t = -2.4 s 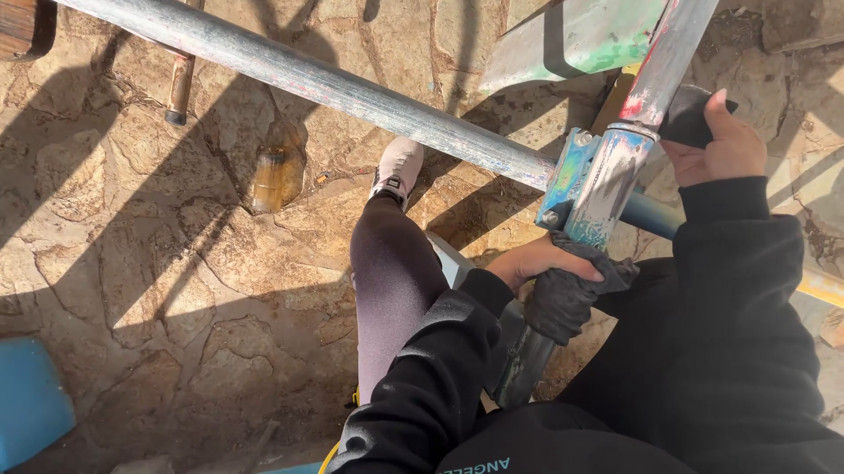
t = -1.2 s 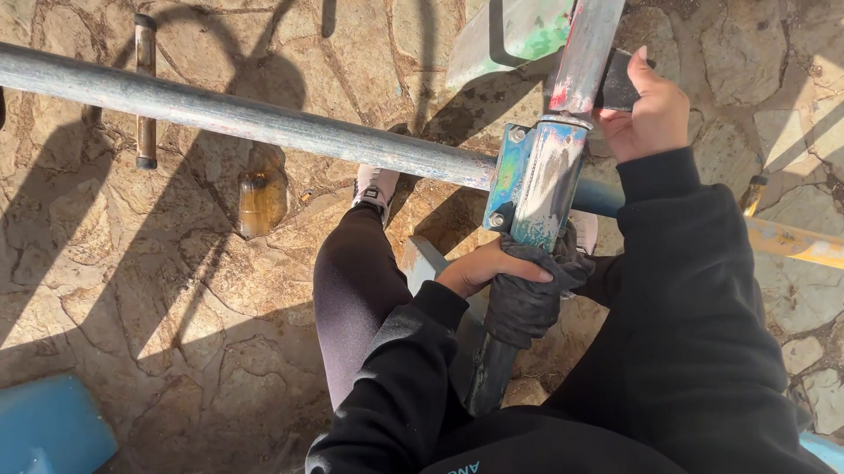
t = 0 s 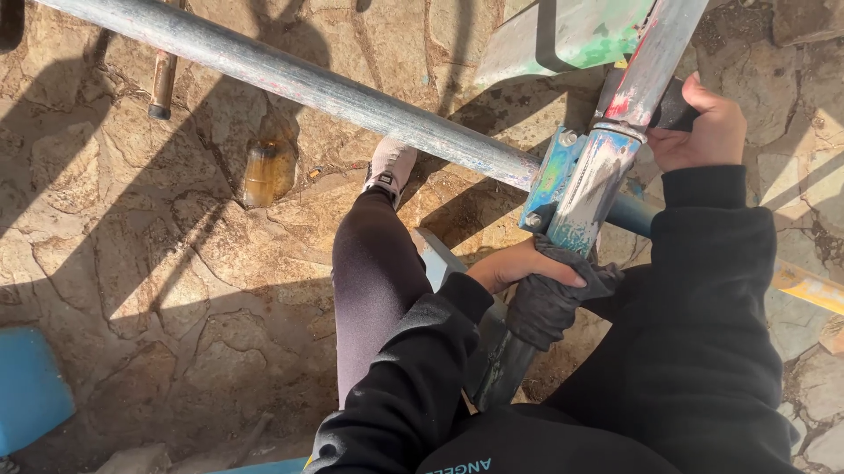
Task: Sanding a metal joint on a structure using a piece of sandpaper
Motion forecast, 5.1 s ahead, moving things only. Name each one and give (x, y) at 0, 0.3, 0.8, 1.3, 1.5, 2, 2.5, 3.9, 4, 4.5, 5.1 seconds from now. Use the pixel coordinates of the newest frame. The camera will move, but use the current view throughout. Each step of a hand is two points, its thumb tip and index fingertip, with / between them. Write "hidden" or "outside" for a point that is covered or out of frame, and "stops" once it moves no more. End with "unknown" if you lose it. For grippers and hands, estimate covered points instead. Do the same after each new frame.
dark sandpaper piece: (673, 105) (686, 103) (679, 111) (676, 113) (679, 108) (687, 103) (689, 104) (673, 96) (608, 87) (618, 74) (607, 77)
right hand: (682, 73)/(678, 94) (699, 75)/(689, 84) (700, 83)/(690, 96) (700, 81)/(679, 94) (717, 74)/(710, 91) (723, 76)/(715, 101) (708, 76)/(697, 93) (737, 46)/(655, 50) (723, 40)/(635, 49) (740, 45)/(657, 46) (746, 39)/(683, 77)

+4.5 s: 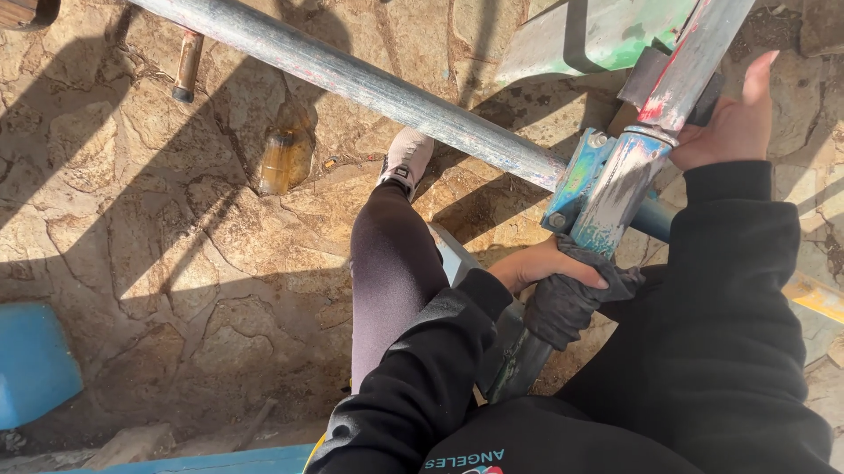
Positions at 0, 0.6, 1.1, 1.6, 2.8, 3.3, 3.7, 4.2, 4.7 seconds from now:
dark sandpaper piece: (645, 78) (634, 80) (708, 104) (707, 111) (727, 107) (716, 115) (725, 110) (706, 109) (645, 82)
right hand: (774, 53)/(686, 51) (779, 46)/(712, 83) (765, 51)/(691, 42) (770, 56)/(693, 47) (791, 62)/(713, 66) (774, 68)/(693, 68) (781, 67)/(713, 65) (769, 53)/(685, 69) (757, 41)/(690, 47)

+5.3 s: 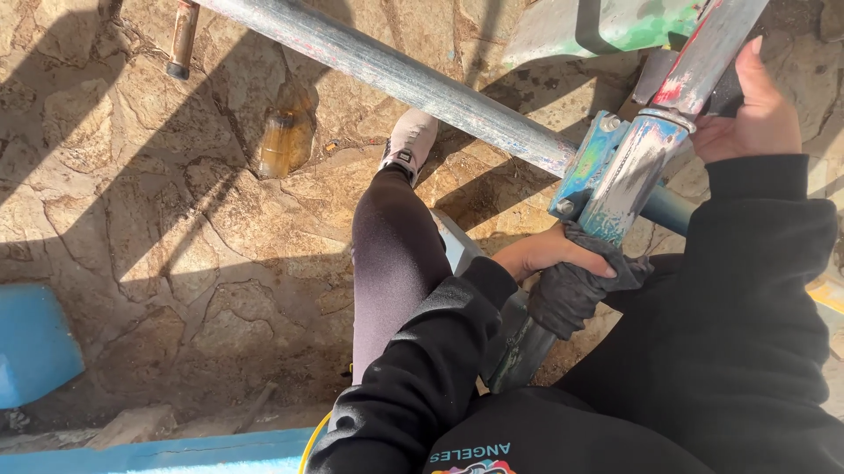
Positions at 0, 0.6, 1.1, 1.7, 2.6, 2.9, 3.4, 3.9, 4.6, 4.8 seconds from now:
dark sandpaper piece: (723, 92) (759, 1) (706, 19) (705, 37) (691, 39) hidden hidden hidden hidden hidden
right hand: (769, 37)/(727, 47) (681, 102)/(703, 71) (644, 118)/(723, 116) (633, 144)/(716, 112) (633, 129)/(712, 124) (626, 134)/(717, 133) (613, 124)/(709, 126) (616, 118)/(712, 122) (615, 109)/(701, 124) (616, 107)/(699, 122)

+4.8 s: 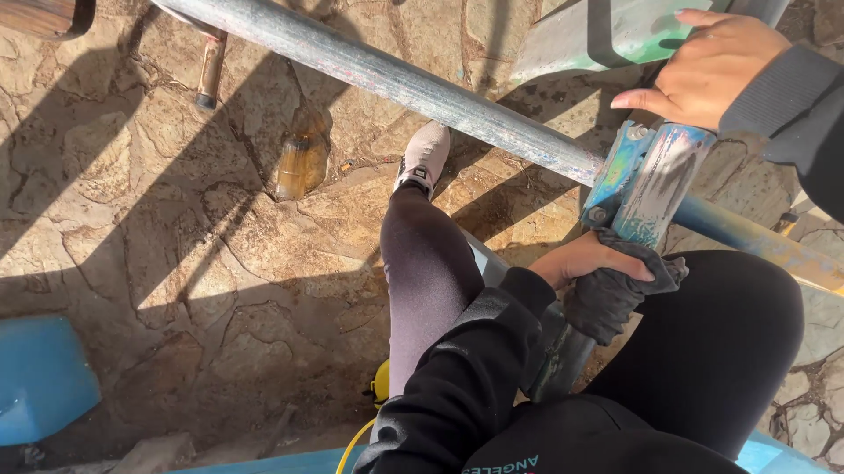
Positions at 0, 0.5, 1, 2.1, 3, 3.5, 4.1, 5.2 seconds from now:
dark sandpaper piece: hidden hidden hidden (685, 83) (712, 32) (727, 16) (751, 80) (752, 104)
left hand: (649, 277)/(647, 256) (648, 272)/(650, 256) (649, 278)/(652, 261) (648, 274)/(647, 258) (646, 276)/(645, 261) (649, 275)/(647, 262) (646, 278)/(648, 270) (645, 277)/(636, 274)
right hand: (631, 114)/(715, 123) (634, 108)/(718, 113) (633, 111)/(702, 118) (692, 126)/(688, 98) (697, 99)/(696, 56) (714, 68)/(732, 21) (712, 87)/(719, 84) (780, 82)/(750, 85)

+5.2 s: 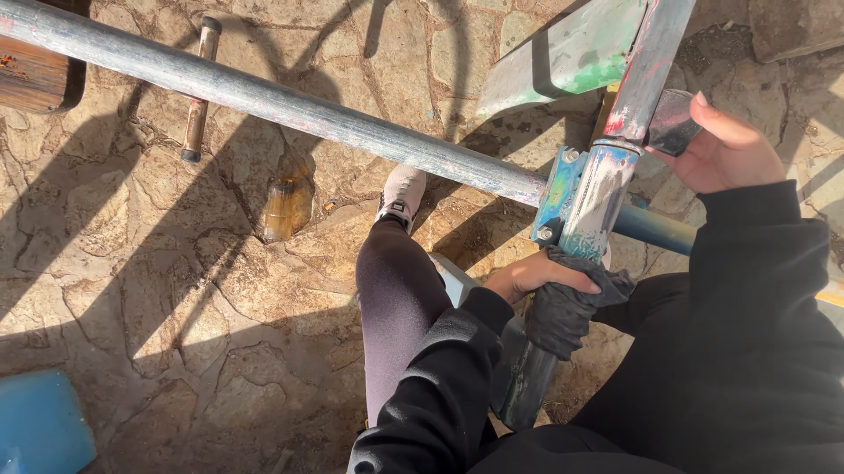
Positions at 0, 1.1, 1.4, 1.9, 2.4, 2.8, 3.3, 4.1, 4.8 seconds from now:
dark sandpaper piece: (673, 121) (664, 107) (664, 111) (676, 110) (657, 123) (673, 113) (602, 100) (673, 114) (673, 116)
left hand: (597, 288)/(593, 286) (593, 289)/(602, 271) (593, 289)/(606, 269) (595, 288)/(609, 270) (594, 288)/(605, 272) (597, 288)/(603, 278) (593, 289)/(602, 276) stops
right hand: (691, 100)/(668, 104) (706, 40)/(661, 72) (716, 45)/(678, 63) (735, 46)/(688, 61) (710, 56)/(650, 63) (729, 61)/(665, 79) (700, 54)/(637, 57) (705, 49)/(667, 53) (692, 65)/(679, 89)

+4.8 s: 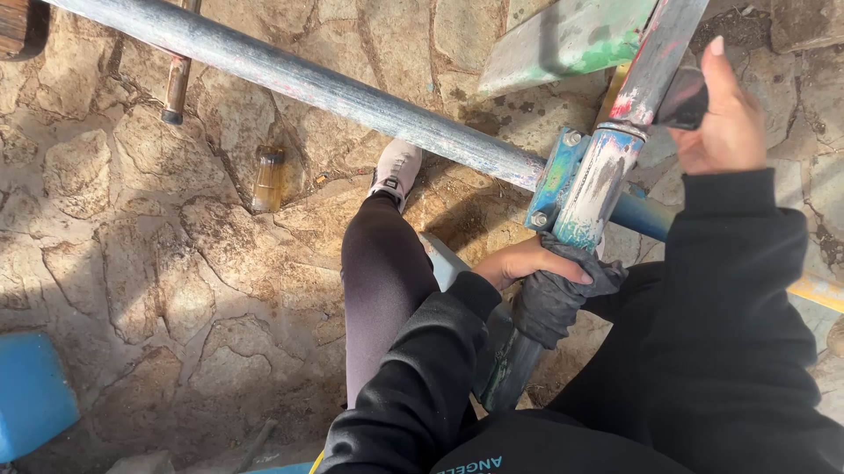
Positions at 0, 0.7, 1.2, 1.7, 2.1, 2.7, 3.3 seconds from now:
right hand: (707, 43)/(691, 70) (717, 38)/(711, 103) (730, 39)/(706, 99) (754, 43)/(727, 48) (769, 45)/(736, 98) (711, 65)/(677, 118) (719, 68)/(704, 95)

